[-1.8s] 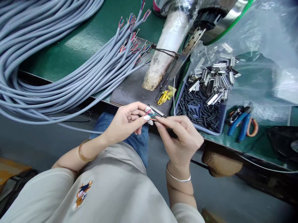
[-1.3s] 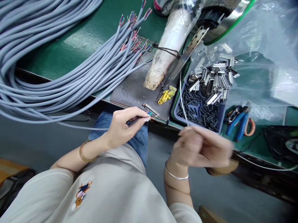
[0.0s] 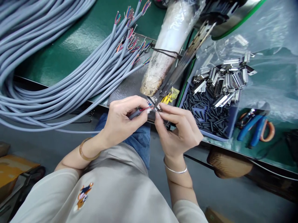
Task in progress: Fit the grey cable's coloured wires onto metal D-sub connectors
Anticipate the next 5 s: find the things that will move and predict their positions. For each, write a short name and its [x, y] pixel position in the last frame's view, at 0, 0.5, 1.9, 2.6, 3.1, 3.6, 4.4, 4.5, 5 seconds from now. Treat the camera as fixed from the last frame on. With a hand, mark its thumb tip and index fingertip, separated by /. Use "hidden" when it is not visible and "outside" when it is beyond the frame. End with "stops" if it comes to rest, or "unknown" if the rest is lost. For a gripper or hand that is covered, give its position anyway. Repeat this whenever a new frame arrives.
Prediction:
grey cable with coloured wires: [74, 132] [74, 133] [63, 142] [66, 141] [73, 137] [74, 134] stops
metal D-sub connector: [153, 103] [152, 105] [156, 131] [151, 124] [152, 108] [153, 104] stops
thin silver solder wire: [168, 99] [172, 98] [176, 108] [173, 115] [172, 97] [169, 97] stops
left hand: [148, 111]/[148, 113] [150, 112]/[147, 115] [155, 141]/[150, 130] [148, 133]/[137, 129] [150, 117]/[141, 116] [151, 114]/[142, 111] [150, 114]/[141, 112] [151, 116]/[141, 113] [152, 113]/[143, 113]
right hand: [156, 114]/[156, 117] [156, 116]/[157, 120] [158, 133]/[162, 137] [184, 140]/[196, 138] [155, 120]/[155, 126] [156, 115]/[157, 118] [153, 117]/[155, 122] [154, 117]/[157, 124] [153, 114]/[156, 118]

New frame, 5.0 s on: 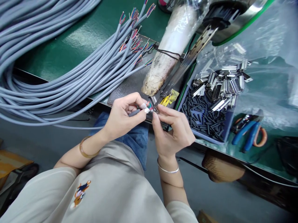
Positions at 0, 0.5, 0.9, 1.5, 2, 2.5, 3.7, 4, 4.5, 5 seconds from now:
grey cable with coloured wires: [74, 128] [74, 128] [74, 132] [64, 138] [64, 137] [59, 141] [59, 140] [64, 139] stops
metal D-sub connector: [153, 105] [151, 106] [160, 125] [166, 136] [157, 133] [153, 125] [145, 127] [150, 120] [151, 119] [154, 126]
thin silver solder wire: [169, 98] [169, 100] [183, 101] [180, 113] [175, 111] [175, 108] [191, 93] [173, 111] [174, 107] [174, 102]
small black sleeve: hidden hidden hidden hidden hidden hidden [208, 125] [154, 128] [153, 128] hidden
left hand: [152, 113]/[143, 112] [149, 115]/[141, 112] [153, 133]/[149, 129] [150, 146]/[149, 136] [144, 142]/[142, 131] [145, 139]/[142, 138] [138, 134]/[131, 134] [144, 131]/[138, 132] [146, 131]/[140, 133] [144, 139]/[155, 136]
right hand: [153, 114]/[156, 118] [151, 117]/[153, 123] [161, 127]/[164, 131] [163, 137]/[166, 141] [157, 132]/[160, 136] [168, 130]/[169, 132] [211, 121]/[212, 123] [159, 130]/[156, 130] [159, 128]/[156, 130] [165, 128]/[166, 119]

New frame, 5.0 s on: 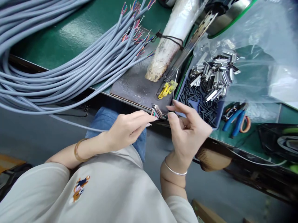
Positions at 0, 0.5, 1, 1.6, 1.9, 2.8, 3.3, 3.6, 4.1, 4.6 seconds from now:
grey cable with coloured wires: [72, 123] [77, 122] [71, 122] [73, 121] [75, 120] [77, 116] [76, 116] [76, 117] [76, 119] [74, 119]
metal D-sub connector: [157, 111] [159, 115] [154, 104] [154, 100] [154, 96] [158, 91] [157, 90] [158, 89] [156, 92] [156, 91]
thin silver solder wire: [175, 88] [170, 91] [184, 99] [169, 89] [171, 87] [171, 85] [171, 85] [170, 84] [167, 88] [167, 86]
left hand: [148, 124]/[158, 121] [154, 123]/[157, 125] [147, 112]/[143, 114] [153, 106]/[142, 105] [151, 105]/[144, 105] [158, 96]/[147, 97] [158, 96]/[147, 97] [157, 95]/[147, 97] [150, 99]/[146, 101] [149, 98]/[147, 100]
right hand: [167, 113]/[167, 105] [161, 113]/[155, 107] [212, 122]/[227, 114] [160, 110]/[162, 110] [159, 105]/[161, 109] [162, 102]/[163, 105] [160, 101]/[161, 103] [159, 99]/[158, 99] [157, 102]/[159, 105] [158, 100]/[158, 105]

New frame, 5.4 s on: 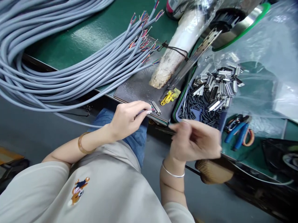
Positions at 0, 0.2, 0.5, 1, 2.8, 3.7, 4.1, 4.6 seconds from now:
grey cable with coloured wires: [74, 122] [73, 123] [76, 120] [79, 116] [83, 134] hidden hidden hidden
metal D-sub connector: [156, 108] [154, 110] [157, 104] [160, 97] [108, 132] hidden hidden hidden
thin silver solder wire: [184, 105] [192, 106] [174, 95] [170, 93] hidden [172, 102] [174, 99] [174, 100]
grey cable with coloured wires: hidden hidden hidden hidden [40, 122] [77, 124] [80, 123] [81, 121]
left hand: [148, 110]/[150, 113] [149, 109]/[147, 112] [152, 106]/[150, 107] [151, 99]/[153, 102] [122, 89]/[116, 85] [156, 123]/[148, 116] [161, 128]/[152, 121] [159, 123]/[153, 122]
right hand: [186, 122]/[186, 120] [207, 129]/[228, 119] [159, 113]/[160, 115] [161, 106]/[160, 107] unknown

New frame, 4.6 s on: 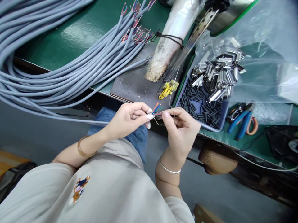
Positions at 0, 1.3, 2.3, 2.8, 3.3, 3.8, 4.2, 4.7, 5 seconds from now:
thin silver solder wire: [172, 93] [189, 98] [169, 92] [169, 92] [169, 92] [171, 94] [170, 96] [171, 94] [167, 93]
grey cable with coloured wires: [77, 121] [77, 119] [74, 121] [77, 120] [76, 120] [73, 128] [68, 132] [74, 124] [74, 123]
left hand: [157, 118]/[151, 117] [155, 141]/[152, 146] [150, 115]/[150, 113] [148, 115]/[151, 112] [149, 117]/[152, 113] [149, 122]/[150, 120] [153, 124]/[146, 119] [153, 122]/[148, 119] [153, 118]/[146, 116]
right hand: [164, 111]/[161, 116] [222, 125]/[204, 122] [155, 114]/[152, 115] [153, 111]/[153, 112] [153, 111]/[154, 113] [154, 118]/[155, 121] [152, 121]/[151, 125] [156, 117]/[154, 119] [155, 115]/[154, 119]

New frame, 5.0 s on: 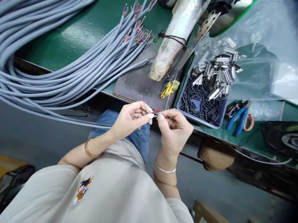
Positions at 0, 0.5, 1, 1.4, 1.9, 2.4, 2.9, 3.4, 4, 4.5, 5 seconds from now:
thin silver solder wire: [170, 92] [171, 93] [170, 93] [172, 94] [171, 94] [168, 95] [171, 95] [206, 97] [207, 67] [203, 75] [190, 88]
grey cable with coloured wires: [79, 123] [81, 121] [82, 121] [81, 121] [79, 122] [79, 122] [78, 122] [81, 118] [75, 129] [83, 124] [80, 120]
metal D-sub connector: hidden hidden hidden hidden hidden hidden hidden hidden hidden [202, 116] [184, 119]
left hand: [158, 116]/[150, 115] [160, 121]/[150, 116] [158, 118]/[151, 117] [158, 113]/[147, 113] [154, 109]/[144, 111] [161, 119]/[146, 117] [158, 118]/[145, 116] [159, 137]/[162, 144] [140, 105]/[132, 105] [152, 110]/[143, 110] [159, 110]/[149, 111]
right hand: [158, 114]/[157, 118] [159, 114]/[157, 116] [156, 115]/[155, 118] [161, 114]/[159, 114] [169, 111]/[165, 112] [155, 116]/[153, 119] [165, 119]/[160, 110] [207, 134]/[223, 124] [213, 89]/[215, 94] [197, 119]/[205, 126] [184, 122]/[191, 132]

